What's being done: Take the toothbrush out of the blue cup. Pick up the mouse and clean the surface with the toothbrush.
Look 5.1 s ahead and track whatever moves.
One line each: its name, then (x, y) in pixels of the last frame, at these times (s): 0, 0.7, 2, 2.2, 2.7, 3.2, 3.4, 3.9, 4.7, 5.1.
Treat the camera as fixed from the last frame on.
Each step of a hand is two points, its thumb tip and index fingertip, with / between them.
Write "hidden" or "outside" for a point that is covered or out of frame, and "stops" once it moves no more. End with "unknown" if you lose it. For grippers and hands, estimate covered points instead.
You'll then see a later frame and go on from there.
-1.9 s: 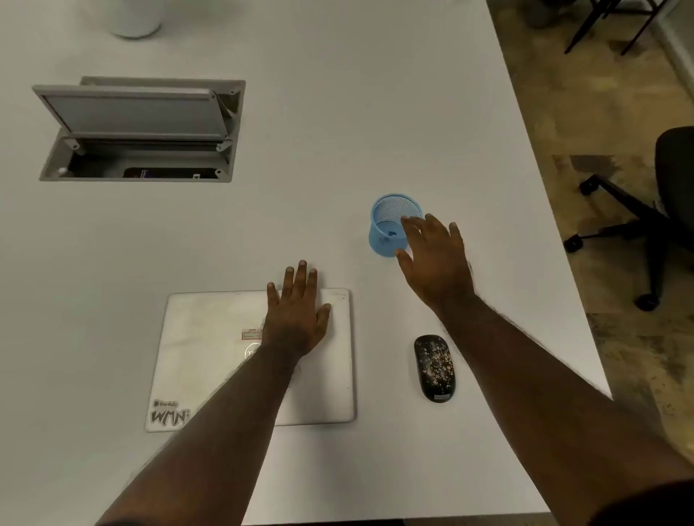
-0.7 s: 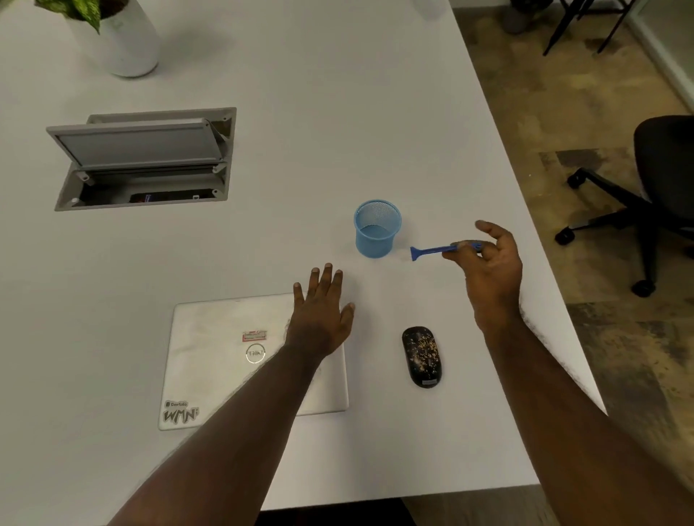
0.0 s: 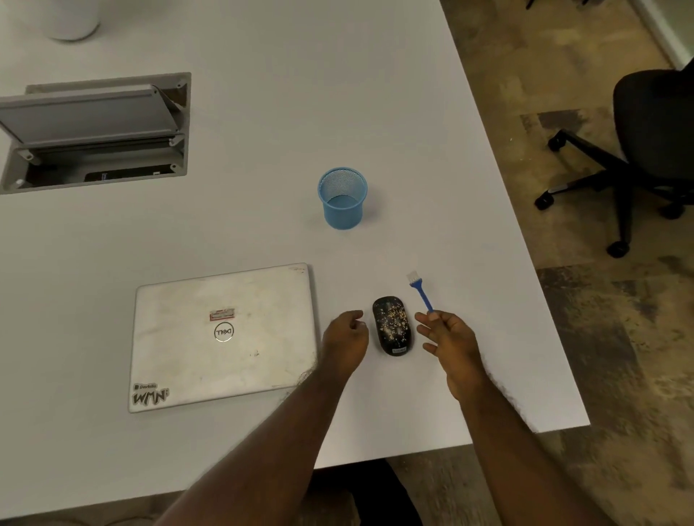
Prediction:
small blue brush with white bristles: (424, 297) (414, 303) outside outside outside outside outside outside outside outside
black computer mouse: (393, 325) (393, 325) (486, 482) outside outside outside outside outside outside outside
left hand: (361, 326)/(362, 315) (371, 325)/(382, 323) (468, 476)/(487, 472) (483, 517)/outside outside outside outside outside outside outside
right hand: (432, 316)/(424, 314) (420, 320)/(413, 317) outside outside outside outside outside outside outside outside

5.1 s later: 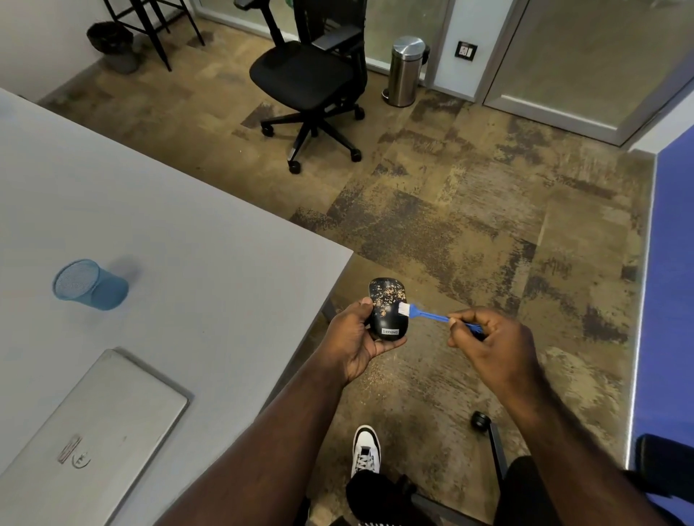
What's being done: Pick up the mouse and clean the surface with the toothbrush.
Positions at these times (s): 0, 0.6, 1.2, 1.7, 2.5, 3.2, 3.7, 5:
small blue brush with white bristles: (435, 317) (460, 302) (459, 308) (449, 309) (449, 312) (448, 315) (466, 305) (459, 327)
black computer mouse: (388, 308) (397, 315) (400, 319) stops
left hand: (374, 304)/(387, 304) (383, 310)/(394, 310) (384, 311)/(396, 313) (385, 312)/(398, 315) (387, 316)/(401, 319) (387, 317)/(400, 321) (389, 316)/(402, 320) (387, 309)/(404, 315)
right hand: (453, 321)/(450, 321) (477, 308)/(471, 303) (472, 311)/(467, 309) (467, 312)/(462, 312) (466, 316)/(462, 315) (461, 323)/(457, 320) (480, 312)/(477, 311) (478, 334)/(473, 336)

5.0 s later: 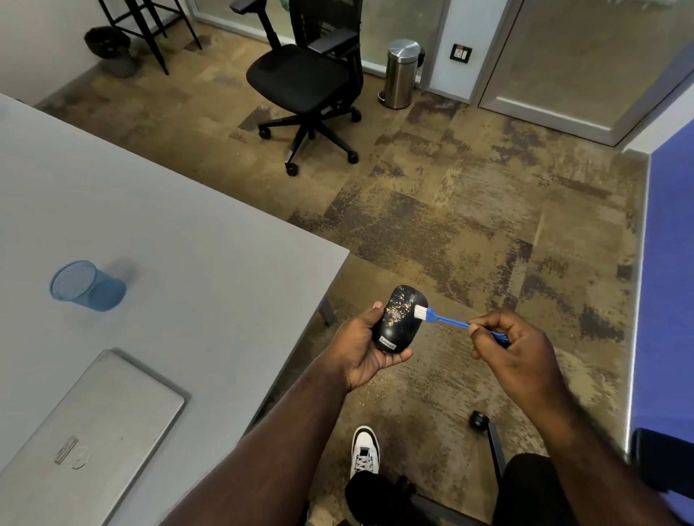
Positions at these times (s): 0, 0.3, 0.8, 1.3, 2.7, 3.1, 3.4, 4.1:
small blue brush with white bristles: (453, 322) (450, 319) (436, 328) (453, 308) (456, 305) (448, 310) (449, 307) (455, 301)
left hand: (382, 306)/(400, 312) (385, 331)/(407, 313) (401, 343)/(411, 327) (392, 341)/(400, 326) (382, 335)/(393, 323) stops
right hand: (472, 329)/(467, 330) (469, 325)/(464, 326) (452, 335)/(448, 337) (463, 313)/(460, 317) (472, 311)/(467, 312) (463, 315)/(461, 318) (465, 308)/(463, 311) (470, 299)/(467, 308)

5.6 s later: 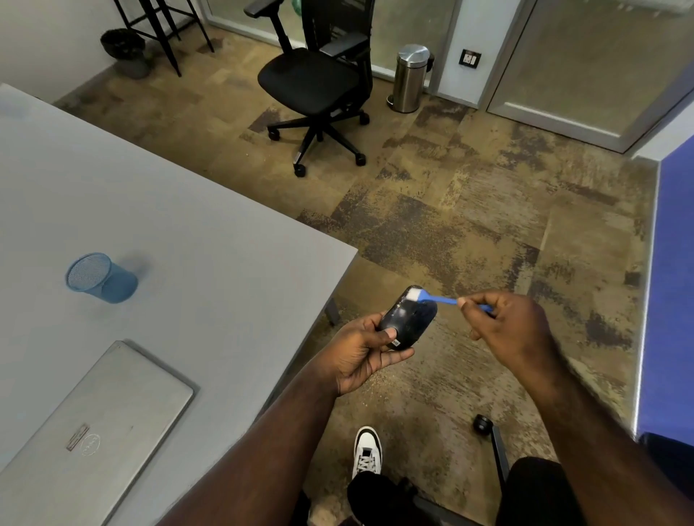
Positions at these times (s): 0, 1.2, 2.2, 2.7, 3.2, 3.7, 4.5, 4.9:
small blue brush with white bristles: (445, 299) (462, 292) (459, 299) (466, 300) (461, 298) (468, 288) (450, 291) (446, 309)
black computer mouse: (409, 318) (409, 319) (406, 316) (408, 317) (407, 317) (409, 317) (407, 318) (395, 305)
left hand: (397, 336)/(406, 320) (398, 339)/(407, 322) (394, 334)/(405, 322) (394, 335)/(405, 322) (395, 333)/(404, 321) (399, 340)/(410, 317) (400, 340)/(407, 312) (388, 325)/(395, 307)
right hand: (461, 300)/(459, 305) (480, 291)/(475, 296) (479, 299)/(477, 301) (483, 299)/(479, 301) (481, 297)/(478, 301) (484, 284)/(479, 290) (469, 288)/(466, 293) (466, 307)/(463, 310)

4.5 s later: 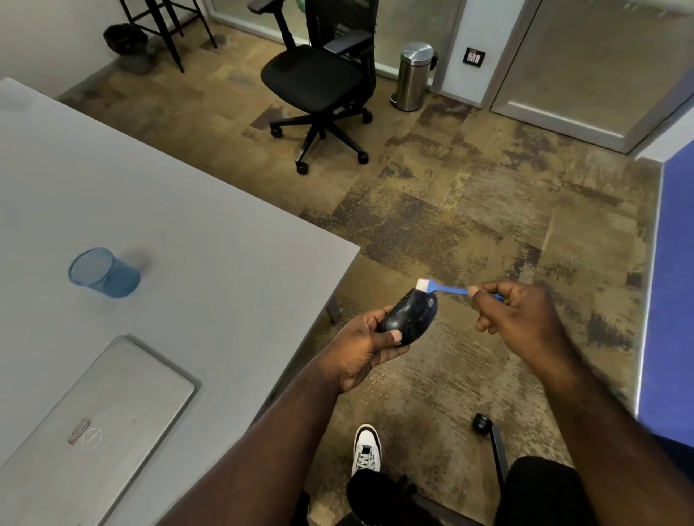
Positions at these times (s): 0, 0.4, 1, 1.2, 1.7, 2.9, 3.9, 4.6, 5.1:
small blue brush with white bristles: (453, 290) (450, 307) (434, 316) (454, 294) (434, 314) (475, 281) (461, 288) (475, 289) (434, 298)
black computer mouse: (410, 316) (398, 303) (398, 301) (393, 300) (396, 300) (401, 304) (401, 313) (401, 313) (400, 304)
left hand: (403, 338)/(410, 310) (391, 322)/(398, 304) (387, 317)/(396, 306) (384, 316)/(392, 305) (386, 316)/(398, 305) (387, 323)/(398, 305) (398, 335)/(402, 303) (395, 336)/(398, 300) (391, 321)/(397, 304)
right hand: (473, 286)/(470, 292) (470, 305)/(466, 309) (454, 312)/(449, 314) (473, 296)/(467, 298) (454, 311)/(450, 311) (496, 281)/(491, 285) (477, 286)/(471, 288) (492, 285)/(488, 288) (453, 296)/(448, 298)

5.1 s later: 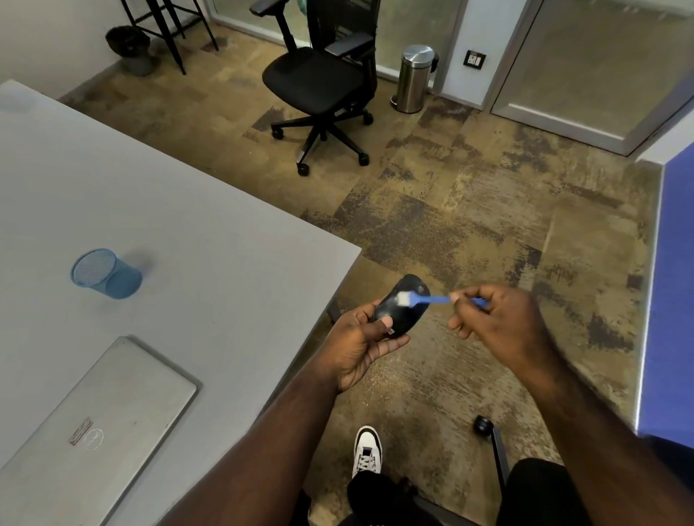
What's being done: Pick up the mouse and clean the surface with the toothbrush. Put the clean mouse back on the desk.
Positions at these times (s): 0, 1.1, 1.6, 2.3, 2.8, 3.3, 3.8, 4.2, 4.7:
small blue brush with white bristles: (436, 299) (451, 288) (463, 278) (440, 294) (449, 272) (399, 270) (321, 276) (206, 296) (184, 308)
black computer mouse: (402, 306) (398, 302) (395, 300) (391, 298) (386, 302) (359, 300) (253, 313) (182, 330) (182, 332)
left hand: (393, 323)/(399, 305) (385, 318)/(396, 303) (381, 315)/(393, 304) (375, 311)/(390, 302) (372, 319)/(382, 304) (347, 319)/(353, 305) (240, 331)/(255, 313) (176, 346)/(178, 332) (182, 344)/(170, 331)
right hand: (455, 297)/(450, 299) (471, 286)/(467, 291) (484, 278)/(478, 280) (462, 291)/(457, 294) (467, 268)/(463, 273) (418, 263)/(415, 267) (335, 281)/(324, 286) (222, 310)/(211, 310) (202, 310)/(192, 317)

